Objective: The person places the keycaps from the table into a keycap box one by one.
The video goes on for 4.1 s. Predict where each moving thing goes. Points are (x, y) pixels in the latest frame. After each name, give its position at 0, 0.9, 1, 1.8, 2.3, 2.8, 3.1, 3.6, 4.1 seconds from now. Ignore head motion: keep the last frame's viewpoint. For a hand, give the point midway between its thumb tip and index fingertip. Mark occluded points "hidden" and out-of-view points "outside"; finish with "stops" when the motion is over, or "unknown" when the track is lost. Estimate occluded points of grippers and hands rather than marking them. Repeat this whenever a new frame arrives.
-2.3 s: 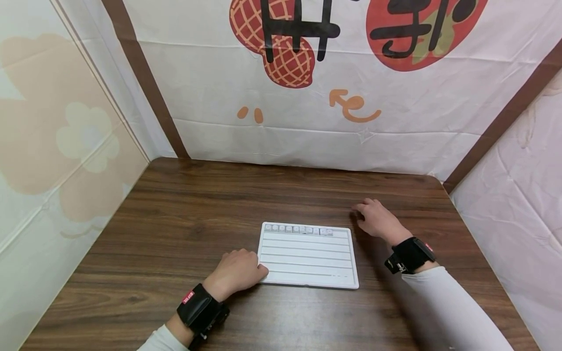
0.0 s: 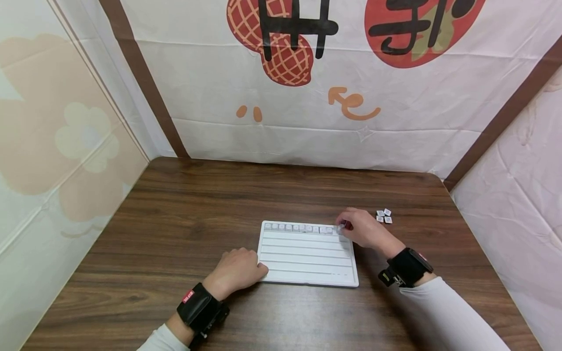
right hand: (328, 228) (324, 232) (323, 231) (333, 220) (361, 210) (369, 212) (370, 212) (363, 210) (360, 208)

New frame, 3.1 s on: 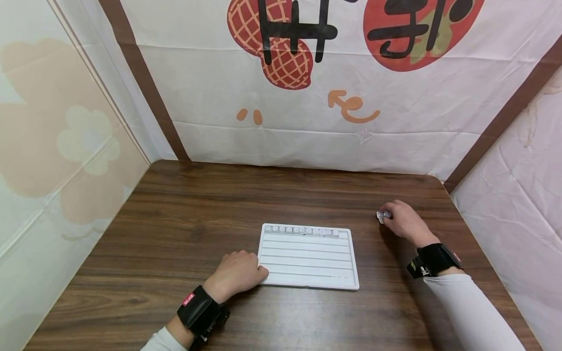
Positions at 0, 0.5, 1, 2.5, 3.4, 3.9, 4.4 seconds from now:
white keycap: (379, 214) (379, 214) (375, 209) (347, 231) stops
right hand: (371, 214) (363, 212) (361, 210) (335, 232) (331, 235) (331, 235) (339, 226)

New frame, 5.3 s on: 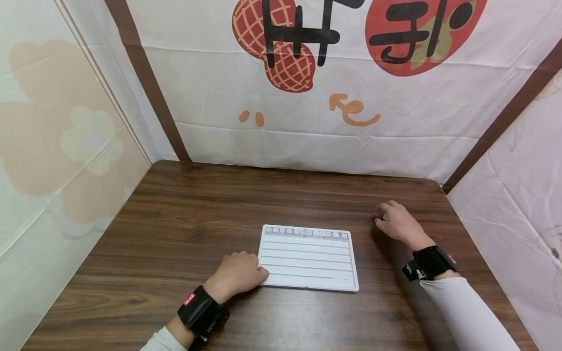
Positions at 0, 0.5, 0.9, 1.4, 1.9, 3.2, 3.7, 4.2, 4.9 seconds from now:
white keycap: (386, 216) (385, 215) (385, 215) hidden hidden (313, 219) (281, 233) (268, 237) (265, 238)
right hand: (364, 215) (366, 213) (366, 214) (368, 213) (365, 209) (299, 222) (268, 236) (257, 237) (253, 239)

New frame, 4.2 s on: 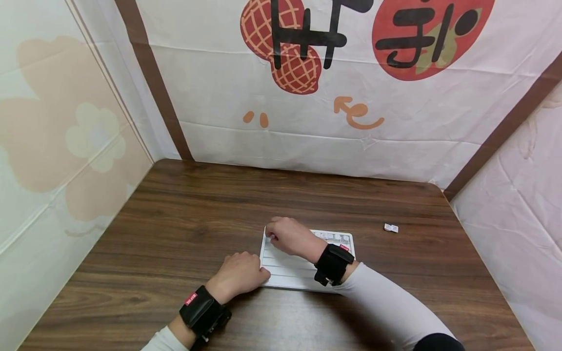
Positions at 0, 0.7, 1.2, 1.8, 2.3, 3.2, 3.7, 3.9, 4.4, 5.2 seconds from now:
white keycap: (388, 227) (388, 227) (388, 227) (388, 227) (388, 227) (388, 227) (388, 227) (389, 227) (387, 224) (364, 220)
right hand: (259, 238) (256, 239) (256, 238) (276, 224) (303, 218) (351, 222) (367, 226) (370, 225) (370, 224) (349, 220)

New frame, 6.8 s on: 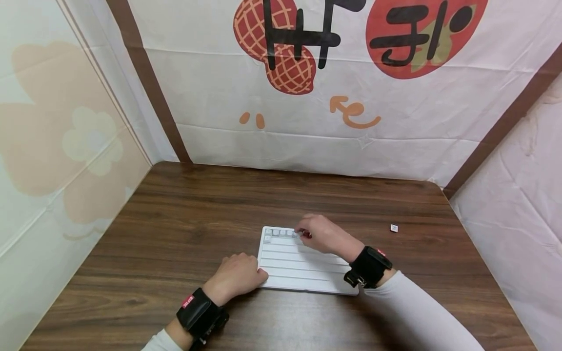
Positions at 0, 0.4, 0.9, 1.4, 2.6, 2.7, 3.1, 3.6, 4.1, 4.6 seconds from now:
white keycap: (299, 232) (283, 236) (273, 239) stops
right hand: (287, 235) (271, 238) (263, 240) (262, 240) (288, 225) (292, 224) (315, 220) (346, 216) (367, 222) (375, 228)

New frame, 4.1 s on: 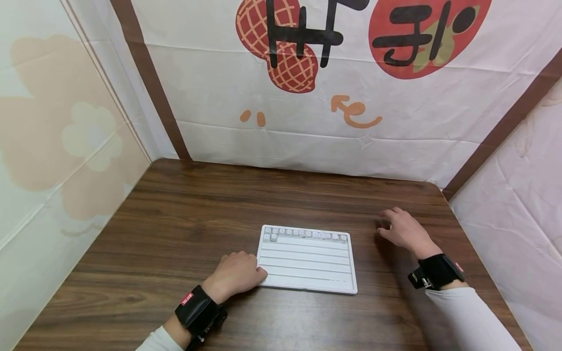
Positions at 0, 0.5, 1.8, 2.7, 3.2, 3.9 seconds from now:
white keycap: (394, 228) (394, 228) (378, 223) (327, 230) (294, 237) (280, 237)
right hand: (367, 222) (375, 228) (365, 224) (314, 231) (279, 240) (270, 239)

